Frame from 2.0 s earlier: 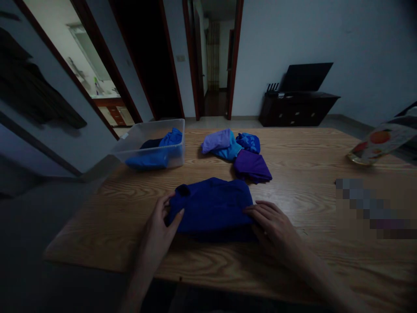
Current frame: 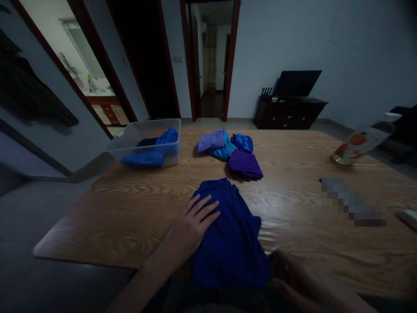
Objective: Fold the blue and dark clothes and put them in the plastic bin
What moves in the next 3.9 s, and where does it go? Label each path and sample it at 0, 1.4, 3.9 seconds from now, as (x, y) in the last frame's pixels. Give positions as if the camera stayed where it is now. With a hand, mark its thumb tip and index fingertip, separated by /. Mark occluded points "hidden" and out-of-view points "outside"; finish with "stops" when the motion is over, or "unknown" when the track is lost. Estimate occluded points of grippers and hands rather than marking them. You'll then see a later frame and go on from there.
dark blue garment: (228, 235) (225, 207) (160, 153)
left hand: (205, 225)/(223, 215) (203, 189)/(202, 181) (182, 152)/(180, 149)
right hand: (275, 267)/(266, 251) (230, 190)/(231, 183) (244, 212)/(233, 203)

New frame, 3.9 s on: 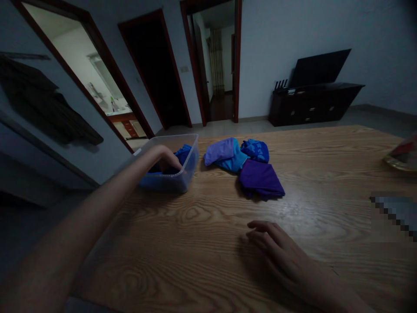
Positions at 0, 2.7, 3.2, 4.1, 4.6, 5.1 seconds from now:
dark blue garment: (163, 173) hidden (162, 160) stops
dark purple garment: (261, 180) (261, 180) (261, 180) (259, 175) (260, 198) (256, 222)
right hand: (262, 250)/(247, 238) (262, 247)/(247, 237) (262, 248)/(245, 234) (269, 194)/(262, 187) (272, 236)/(267, 220) (263, 209)/(252, 189)

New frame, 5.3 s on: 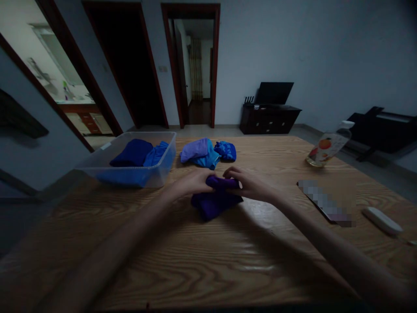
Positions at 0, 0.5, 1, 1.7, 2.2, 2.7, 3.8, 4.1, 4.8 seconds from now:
dark purple garment: (218, 197) (220, 229) (220, 236) (225, 246) (226, 259) (229, 273) (231, 241) (233, 244) (233, 254)
left hand: (214, 190)/(217, 184) (222, 268)/(224, 237) (217, 235)/(214, 214) (223, 312)/(237, 294) (214, 300)/(229, 279) (215, 312)/(225, 302) (227, 247)/(230, 224) (238, 272)/(227, 219) (223, 276)/(223, 242)
right hand: (229, 188)/(224, 182) (248, 257)/(237, 224) (230, 224)/(226, 208) (259, 302)/(238, 283) (264, 301)/(235, 281) (262, 306)/(244, 297) (240, 264)/(231, 233) (238, 270)/(236, 224) (243, 261)/(229, 242)

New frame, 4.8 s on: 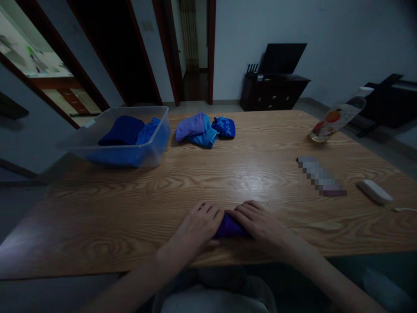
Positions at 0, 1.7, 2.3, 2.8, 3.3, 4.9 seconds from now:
dark purple garment: (230, 226) (217, 199) (214, 163) (219, 177) (220, 165) (308, 77)
left hand: (220, 243)/(220, 216) (204, 214)/(209, 200) (223, 165)/(223, 163) (222, 142)/(223, 146) (216, 119)/(220, 127) (216, 171)/(217, 174)
right hand: (239, 231)/(226, 216) (227, 204)/(223, 202) (206, 188)/(205, 168) (218, 194)/(205, 190) (216, 182)/(217, 185) (256, 105)/(256, 117)

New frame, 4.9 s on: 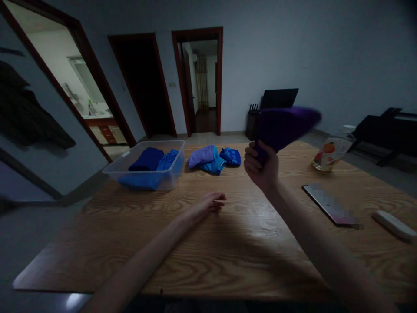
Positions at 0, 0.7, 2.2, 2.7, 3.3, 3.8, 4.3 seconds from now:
dark purple garment: (281, 127) (231, 132) (159, 154) hidden hidden (136, 171) (135, 172)
left hand: (223, 194)/(224, 197) (220, 189)/(224, 196) (166, 132)/(170, 140) unknown
right hand: (250, 143)/(252, 150) (229, 136)/(228, 145) (217, 240)/(210, 253) (216, 244)/(209, 258) (217, 250)/(210, 263) (217, 248)/(211, 261) (220, 255)/(209, 259)

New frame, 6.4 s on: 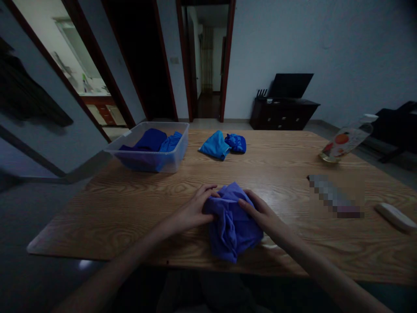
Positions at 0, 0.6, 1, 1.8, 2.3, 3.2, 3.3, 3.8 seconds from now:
lavender garment: (233, 221) (225, 222) (237, 218) (225, 212) (222, 212) stops
left hand: (217, 218)/(223, 198) (187, 194)/(190, 198) (211, 210)/(209, 202) (195, 208)/(195, 191) (184, 237)/(192, 202) (180, 239)/(186, 217) (169, 216)/(168, 206) (164, 200)/(158, 204)
right hand: (237, 201)/(234, 193) (243, 197)/(240, 191) (268, 188)/(266, 190) (264, 206)/(255, 192) (267, 228)/(256, 203) (277, 234)/(266, 222) (287, 226)/(278, 221) (287, 216)/(295, 226)

